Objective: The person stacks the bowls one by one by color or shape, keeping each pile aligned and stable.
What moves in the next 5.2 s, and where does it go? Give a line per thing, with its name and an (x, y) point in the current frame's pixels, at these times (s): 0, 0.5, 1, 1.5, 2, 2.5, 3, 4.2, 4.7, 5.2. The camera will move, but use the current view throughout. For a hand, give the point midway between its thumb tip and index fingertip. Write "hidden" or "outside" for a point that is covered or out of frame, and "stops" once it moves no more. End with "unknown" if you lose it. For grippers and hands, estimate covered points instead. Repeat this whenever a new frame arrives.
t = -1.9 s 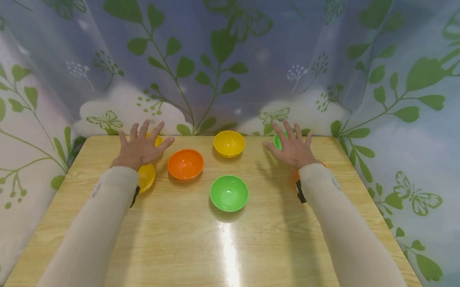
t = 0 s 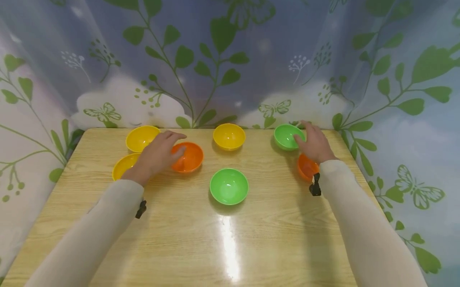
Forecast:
green plastic bowl: (289, 136) (289, 136) (289, 136) (289, 136) (289, 136) (289, 136) (289, 136) (285, 133) (280, 135) (274, 139)
left hand: (188, 144) (197, 151) (203, 157) (211, 164) (215, 170) (218, 173) stops
right hand: (294, 129) (300, 129) (302, 130) (302, 131) (301, 131) (299, 131) (299, 132) (293, 128) (287, 129) (283, 134)

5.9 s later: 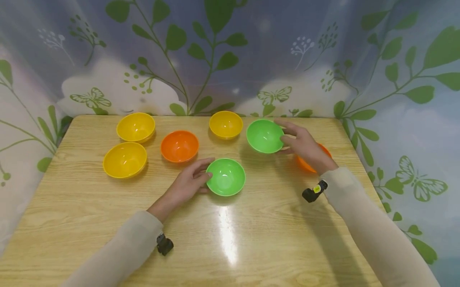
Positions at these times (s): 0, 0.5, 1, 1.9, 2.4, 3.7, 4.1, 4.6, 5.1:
green plastic bowl: (265, 136) (259, 144) (254, 152) (244, 161) (240, 162) (230, 172) (229, 173) stops
right hand: (276, 129) (270, 136) (264, 142) (254, 149) (250, 150) (241, 158) (239, 160) stops

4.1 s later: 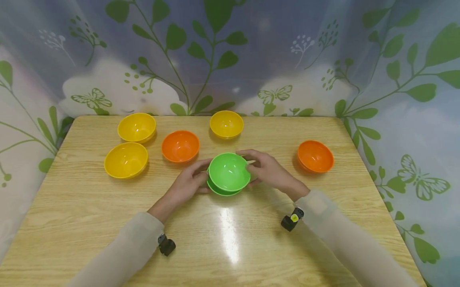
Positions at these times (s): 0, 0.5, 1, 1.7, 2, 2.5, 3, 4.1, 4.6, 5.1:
right hand: (240, 159) (239, 161) (239, 161) (239, 163) (238, 163) (239, 161) (251, 156) (292, 137) (310, 135) (320, 137)

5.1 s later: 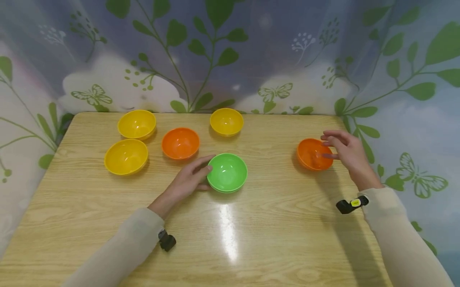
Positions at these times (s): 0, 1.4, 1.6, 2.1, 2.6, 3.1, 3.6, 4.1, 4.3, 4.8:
orange plastic bowl: (315, 154) (315, 154) (315, 153) (315, 153) (314, 153) (304, 153) (290, 151) (279, 153) (276, 153) (270, 154)
right hand: (320, 135) (326, 146) (324, 147) (322, 148) (321, 148) (311, 147) (298, 144) (288, 144) (285, 144) (280, 145)

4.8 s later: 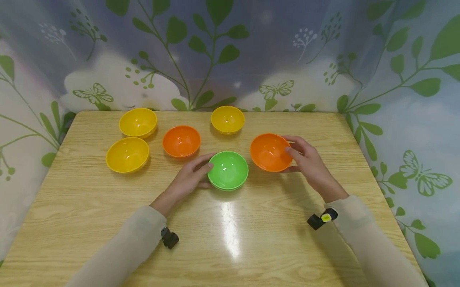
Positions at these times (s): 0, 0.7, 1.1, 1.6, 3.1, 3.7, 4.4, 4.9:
orange plastic bowl: (271, 152) (262, 154) (260, 155) (254, 157) (239, 162) (235, 163) (230, 166) (228, 167)
right hand: (281, 143) (272, 144) (269, 145) (263, 146) (249, 150) (246, 153) (242, 156) (242, 158)

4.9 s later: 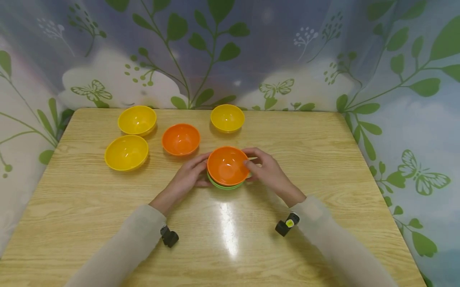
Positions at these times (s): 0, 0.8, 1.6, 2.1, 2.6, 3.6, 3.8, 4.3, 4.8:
left hand: (213, 157) (212, 156) (214, 152) (213, 153) (207, 155) (186, 159) (183, 157) (173, 151) (169, 144)

